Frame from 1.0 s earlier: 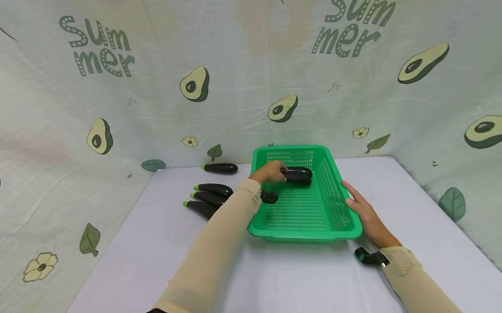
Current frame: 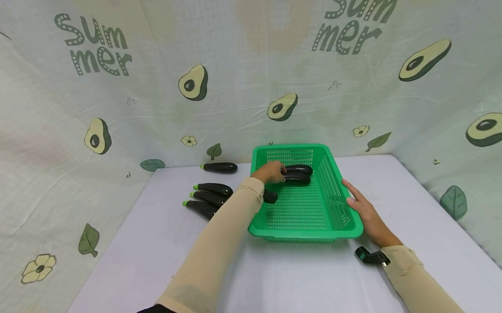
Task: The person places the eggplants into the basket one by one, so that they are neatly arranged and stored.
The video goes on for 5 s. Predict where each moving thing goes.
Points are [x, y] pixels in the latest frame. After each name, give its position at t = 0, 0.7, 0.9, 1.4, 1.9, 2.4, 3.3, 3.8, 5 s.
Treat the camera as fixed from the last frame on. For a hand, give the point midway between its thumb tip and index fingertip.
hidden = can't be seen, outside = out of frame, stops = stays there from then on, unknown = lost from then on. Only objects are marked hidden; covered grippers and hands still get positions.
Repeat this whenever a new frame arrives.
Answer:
left hand: [289, 178] [289, 177] [289, 177] [289, 177] [290, 174] [289, 171] [262, 183] [249, 185] [224, 182]

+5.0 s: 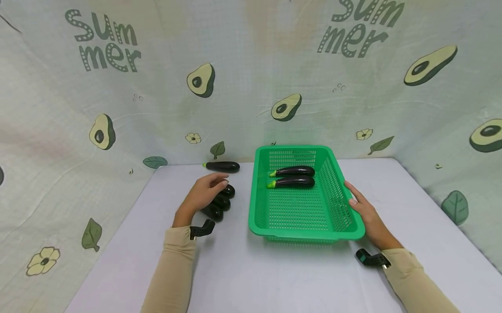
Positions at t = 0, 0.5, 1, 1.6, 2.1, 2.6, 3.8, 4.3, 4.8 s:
left hand: [228, 181] [213, 181] [204, 187] [200, 198] [200, 201] [200, 203] [199, 207] stops

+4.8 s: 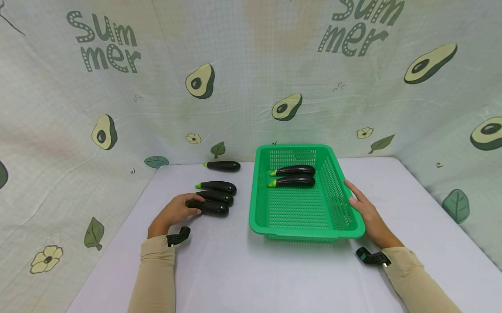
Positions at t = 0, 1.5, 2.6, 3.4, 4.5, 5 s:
dark purple eggplant with green stem: [209, 207] [215, 196] [222, 188] [229, 182] [236, 180] [249, 172]
left hand: [200, 208] [208, 200] [215, 193] [221, 188] [230, 185] [243, 178]

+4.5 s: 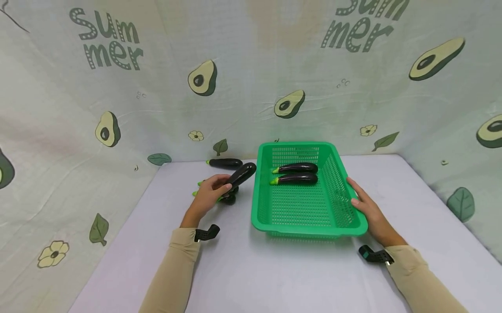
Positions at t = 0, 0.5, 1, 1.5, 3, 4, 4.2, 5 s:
dark purple eggplant with green stem: [238, 177] [251, 169] [259, 168] [264, 166] [296, 158] [307, 164] [307, 167] [302, 180]
left hand: [232, 182] [246, 175] [254, 174] [258, 170] [290, 162] [302, 167] [303, 170] [298, 183]

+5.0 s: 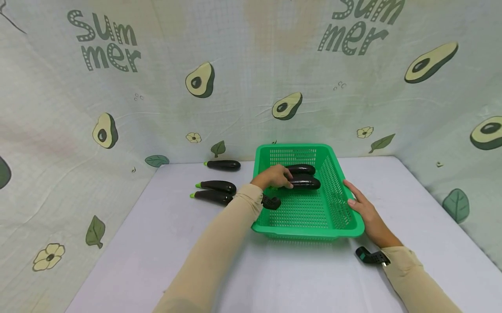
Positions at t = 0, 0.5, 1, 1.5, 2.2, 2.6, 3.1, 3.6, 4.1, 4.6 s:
left hand: [296, 185] [294, 187] [293, 187] [293, 187] [291, 188] [291, 189] [289, 190] [289, 192] [289, 192] [293, 182]

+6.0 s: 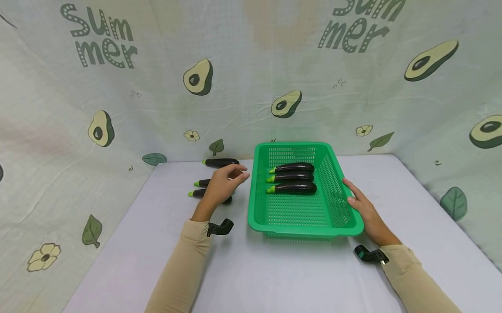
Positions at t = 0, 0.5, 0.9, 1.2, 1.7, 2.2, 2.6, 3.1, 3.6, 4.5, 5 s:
left hand: [248, 173] [231, 174] [216, 175] [209, 177] [202, 185] [202, 190] [202, 192] [203, 193] [205, 194] stops

